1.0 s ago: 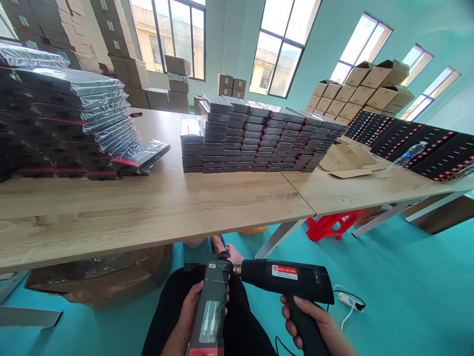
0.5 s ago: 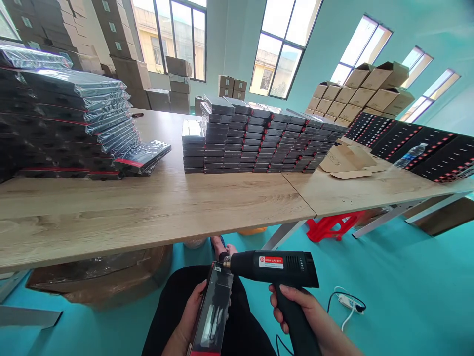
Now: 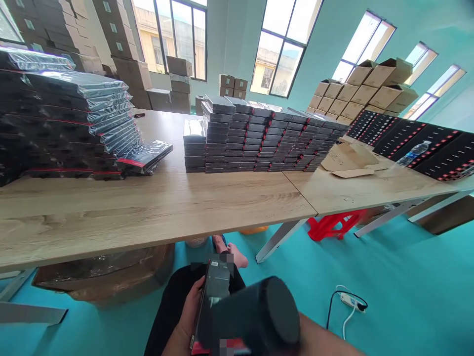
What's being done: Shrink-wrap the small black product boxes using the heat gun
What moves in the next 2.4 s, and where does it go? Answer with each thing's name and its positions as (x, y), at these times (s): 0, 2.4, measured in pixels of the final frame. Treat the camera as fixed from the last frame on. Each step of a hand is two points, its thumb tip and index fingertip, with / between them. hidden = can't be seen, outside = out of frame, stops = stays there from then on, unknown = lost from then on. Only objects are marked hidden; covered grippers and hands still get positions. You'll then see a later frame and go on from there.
black heat gun: (252, 314) (276, 283)
right hand: (265, 325)/(264, 329) (277, 316)/(268, 321)

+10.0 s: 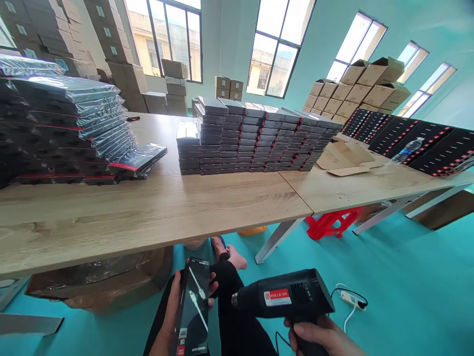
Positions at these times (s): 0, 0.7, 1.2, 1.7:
black heat gun: (283, 297) (250, 275) (247, 311) hidden
small black product box in plastic film: (194, 307) (209, 313) (183, 280) (197, 292)
left hand: (187, 267)/(206, 268) (205, 277)/(212, 270) (168, 272)/(181, 261) (194, 270)/(198, 261)
right hand: (287, 307)/(282, 315) (265, 314)/(266, 319) (263, 354)/outside unknown

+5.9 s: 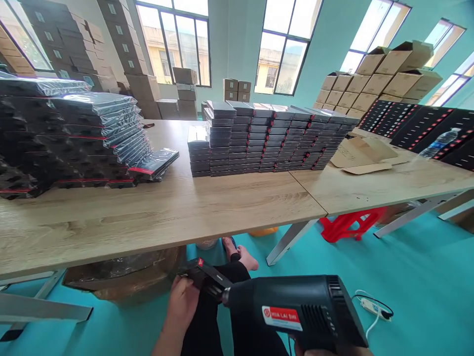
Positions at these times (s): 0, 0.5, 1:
small black product box in plastic film: (207, 280) (213, 273) (213, 273)
left hand: (192, 277)/(192, 267) (221, 281)/(223, 267) (208, 278)/(210, 264)

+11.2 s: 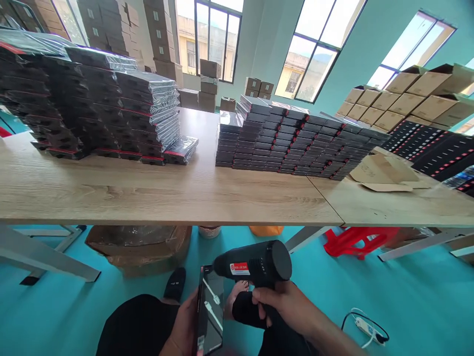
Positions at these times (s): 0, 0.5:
black heat gun: (250, 264) (260, 292)
right hand: (254, 290)/(255, 301) (270, 335)/(271, 341)

